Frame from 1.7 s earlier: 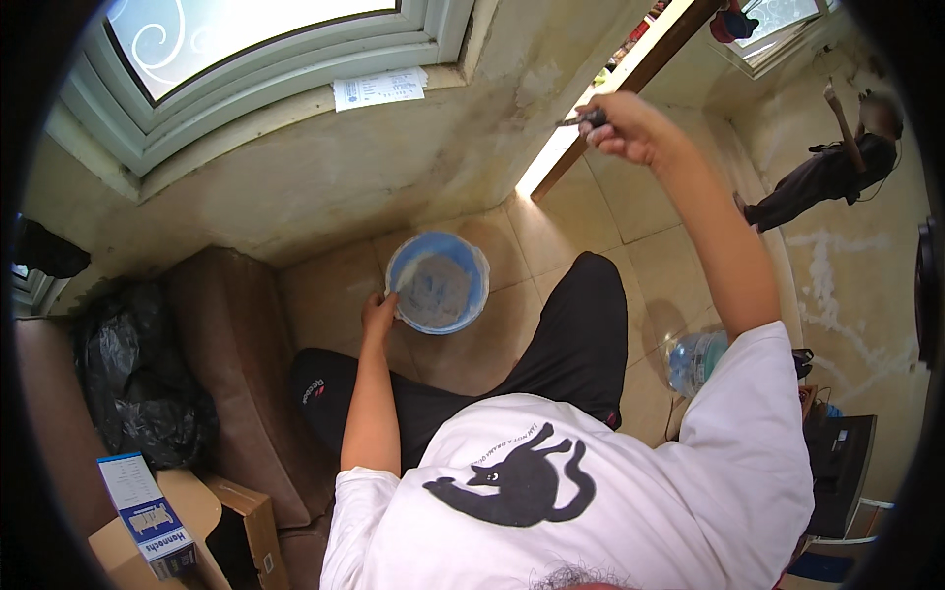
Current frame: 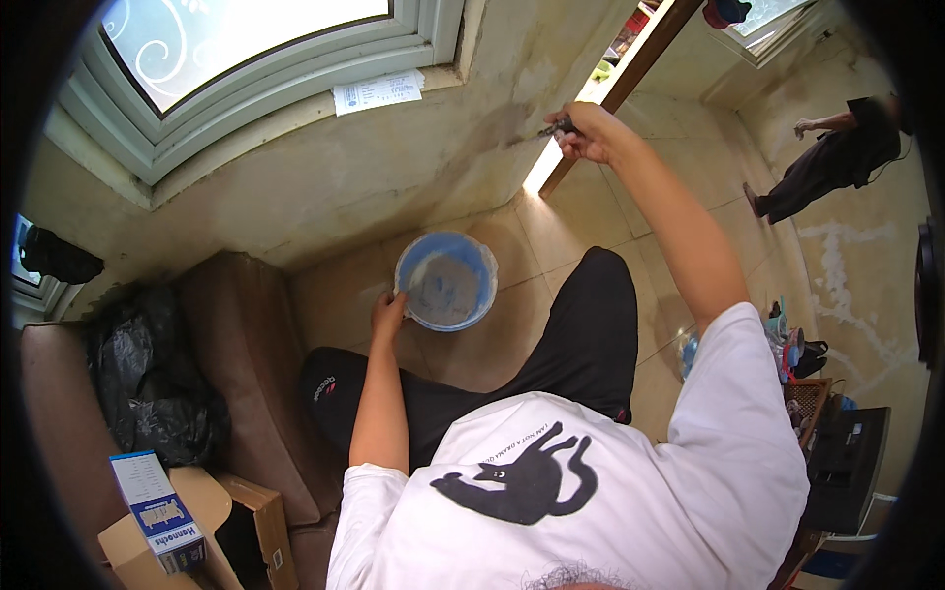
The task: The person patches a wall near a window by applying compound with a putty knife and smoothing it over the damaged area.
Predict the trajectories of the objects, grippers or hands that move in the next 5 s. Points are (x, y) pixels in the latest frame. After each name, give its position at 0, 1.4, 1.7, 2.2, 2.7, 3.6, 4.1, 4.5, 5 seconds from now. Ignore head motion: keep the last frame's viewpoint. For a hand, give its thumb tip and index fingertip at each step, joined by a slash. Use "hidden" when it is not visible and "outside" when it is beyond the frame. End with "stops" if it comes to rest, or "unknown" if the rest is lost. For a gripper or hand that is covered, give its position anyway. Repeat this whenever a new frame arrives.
blue plastic bucket: (446, 282) (444, 288) (448, 296) (475, 264) (458, 198) (369, 199) (351, 173) (357, 126) (384, 134)
putty knife with blue neck: (548, 131) (577, 99) (617, 21) hidden hidden hidden hidden hidden hidden
left hand: (405, 291)/(403, 299) (400, 304)/(397, 306) (402, 326)/(402, 333) (387, 349)/(374, 357) (356, 414)/(336, 398) (310, 370)/(298, 361) (273, 351)/(270, 347) (259, 343)/(257, 335) (273, 323)/(267, 328)
right hand: (565, 114)/(551, 119) (597, 82)/(584, 90) (641, 10)/(630, 17) unknown

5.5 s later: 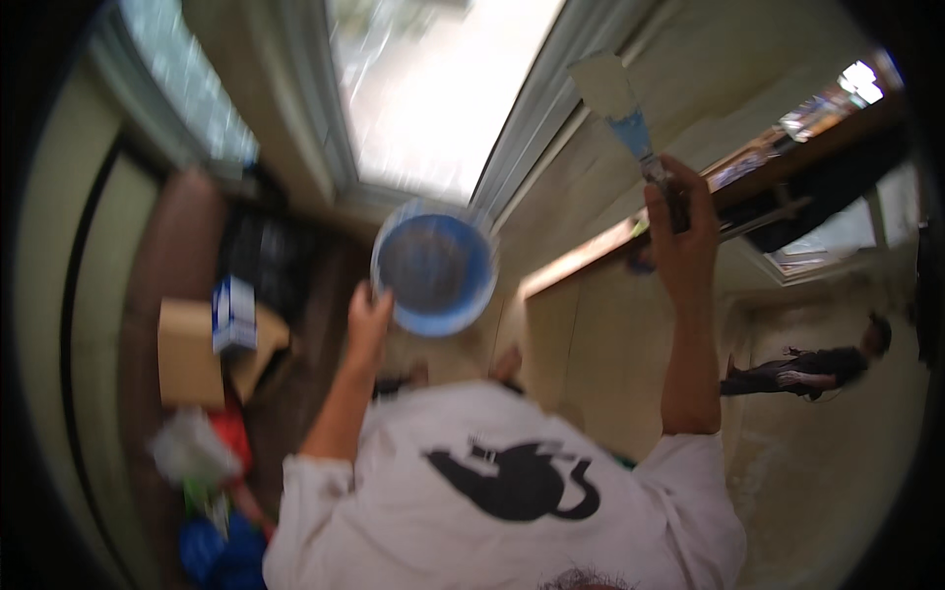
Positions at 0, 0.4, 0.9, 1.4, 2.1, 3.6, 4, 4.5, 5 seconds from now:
blue plastic bucket: (434, 270) (424, 249) (418, 251) (419, 256) (416, 256) (420, 243) (430, 239) (412, 246) (408, 254)
putty knife with blue neck: (638, 145) (458, 233) (425, 240) (413, 260) (411, 255) (416, 253) (422, 258) (454, 247) (729, 145)
left hand: (387, 290)/(383, 283) (381, 284)/(372, 271) (381, 296)/(370, 288) (379, 299)/(369, 291) (372, 302)/(363, 295) (379, 295)/(368, 292) (387, 288)/(377, 281) (376, 287)/(363, 274) (368, 294)/(362, 291)
right hand: (652, 188)/(662, 164) (490, 258)/(480, 249) (449, 271)/(442, 266) (426, 280)/(418, 272) (427, 282)/(414, 274) (431, 268)/(429, 262) (433, 269)/(431, 264) (484, 267)/(479, 263) (706, 179)/(733, 155)

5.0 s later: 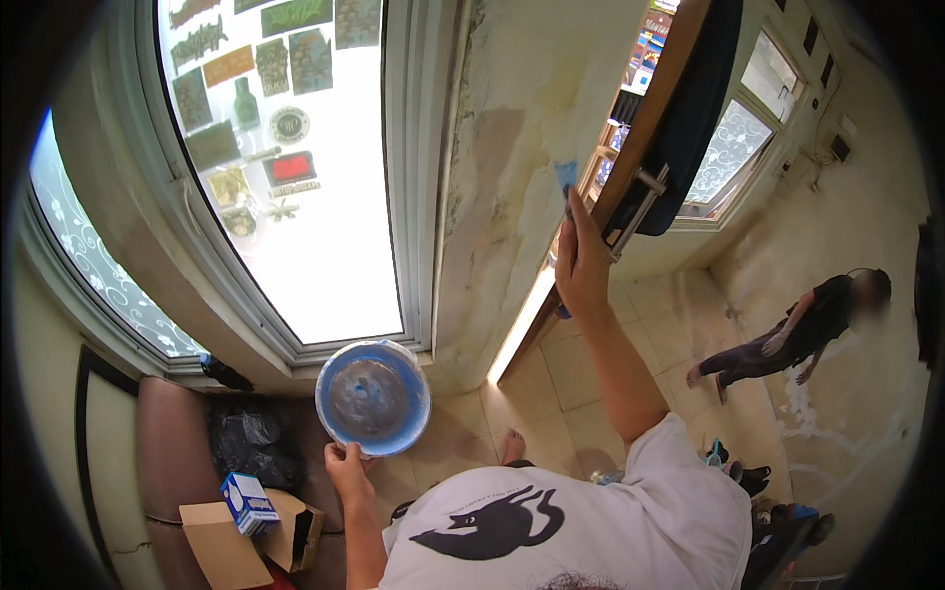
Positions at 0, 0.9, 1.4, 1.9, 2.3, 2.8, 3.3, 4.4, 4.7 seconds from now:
putty knife with blue neck: (567, 183) (583, 134) (562, 151) (553, 141) (580, 84) (581, 105) (587, 129) (561, 173) (540, 176)
right hand: (563, 224)/(573, 190) (570, 178)/(583, 140) (560, 191)/(565, 153) (556, 181)/(557, 145) (572, 139)/(581, 98) (568, 155)/(582, 115) (574, 175)/(589, 138) (551, 215)/(559, 180) (533, 218)/(543, 180)

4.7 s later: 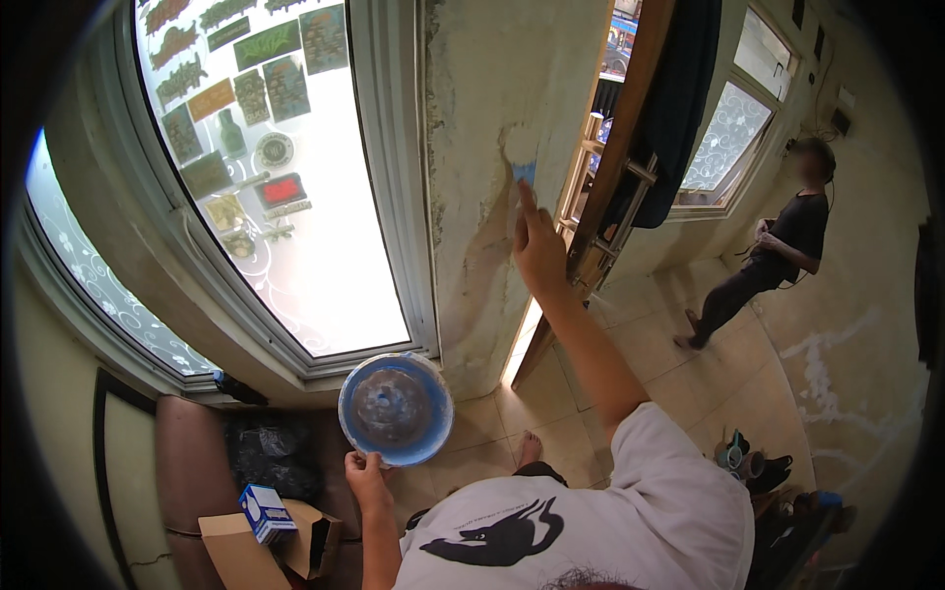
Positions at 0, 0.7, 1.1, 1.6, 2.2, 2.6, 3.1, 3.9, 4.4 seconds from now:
putty knife with blue neck: (524, 177) (510, 206) (541, 168) (524, 170) (510, 197) (527, 176) (530, 198) (503, 225) (550, 238)
right hand: (522, 219)/(527, 181) (509, 249)/(512, 210) (537, 209)/(542, 177) (520, 215)/(526, 179) (511, 234)/(513, 201) (519, 223)/(526, 187) (527, 239)/(531, 207) (505, 261)/(505, 230) (545, 270)/(554, 241)

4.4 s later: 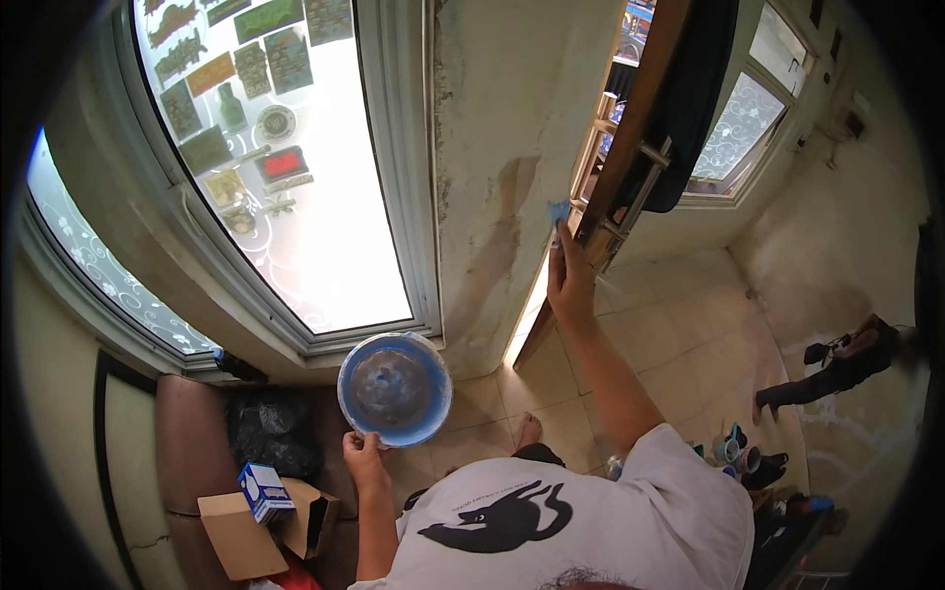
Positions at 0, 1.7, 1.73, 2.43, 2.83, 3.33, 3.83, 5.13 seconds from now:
blue plastic bucket: (394, 389) (398, 387) (399, 387) (401, 382) (391, 385) (391, 379) (377, 382) (437, 401)
putty knife with blue neck: (560, 217) (546, 109) (545, 118) (570, 76) (568, 136) (514, 147) (426, 342) (478, 393)
left hand: (374, 431)/(367, 430) (377, 429)/(370, 429) (378, 429)/(370, 429) (381, 425)/(373, 423) (372, 425)/(363, 423) (368, 415)/(364, 414) (358, 420)/(355, 419) (416, 445)/(411, 444)
right hand: (553, 249)/(564, 220) (544, 152)/(550, 117) (545, 162)/(550, 128) (565, 119)/(572, 87) (564, 174)/(579, 139) (514, 190)/(529, 165) (452, 358)/(449, 337) (504, 400)/(492, 385)

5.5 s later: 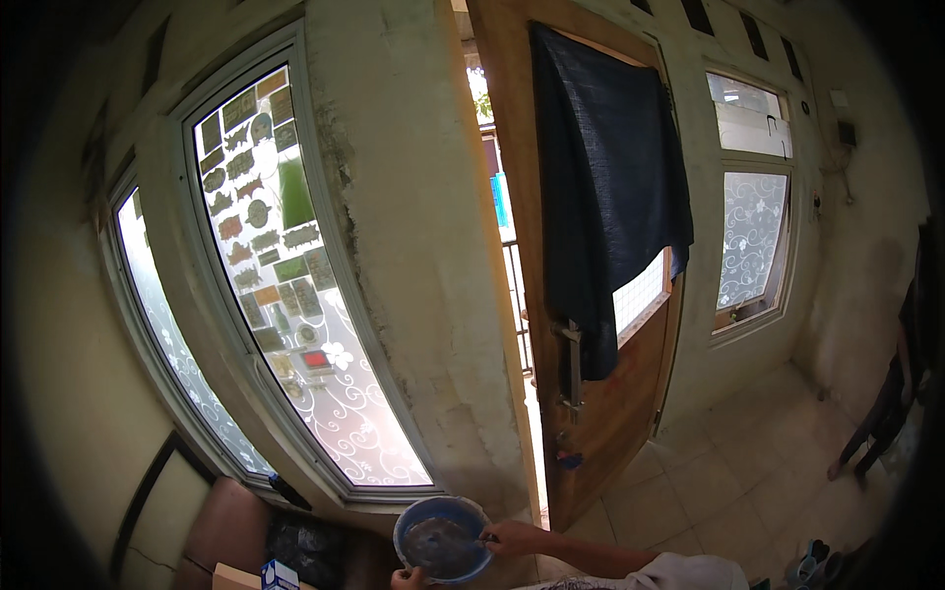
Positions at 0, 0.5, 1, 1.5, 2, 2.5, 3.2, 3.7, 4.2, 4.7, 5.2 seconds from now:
blue plastic bucket: (444, 540) (454, 538) (462, 533) (462, 535) (435, 549) (396, 545) (355, 542) (350, 533) (347, 528) (344, 527) (356, 526)
putty knife with blue neck: (464, 541) (471, 536) (477, 534) (481, 533) (452, 552) (408, 544) (362, 564) (361, 555) (360, 549) (358, 548) (373, 548)
left hand: (418, 564)/(416, 566) (428, 563)/(427, 566) (432, 555)/(433, 559) (434, 562)/(428, 563) (416, 577)/(410, 577) (379, 573)/(374, 573) (335, 565)/(335, 565) (333, 560)/(332, 560) (328, 552)/(333, 556) (329, 552)/(333, 557) (344, 553)/(341, 554)
right hand: (486, 545)/(481, 538) (489, 541)/(487, 534) (494, 536)/(493, 530) (495, 538)/(495, 531) (469, 549)/(472, 543) (417, 549)/(421, 544) (358, 376)/(362, 345) (329, 175)/(341, 138) (326, 169)/(337, 135) (324, 201)/(333, 173) (331, 412)/(339, 410)

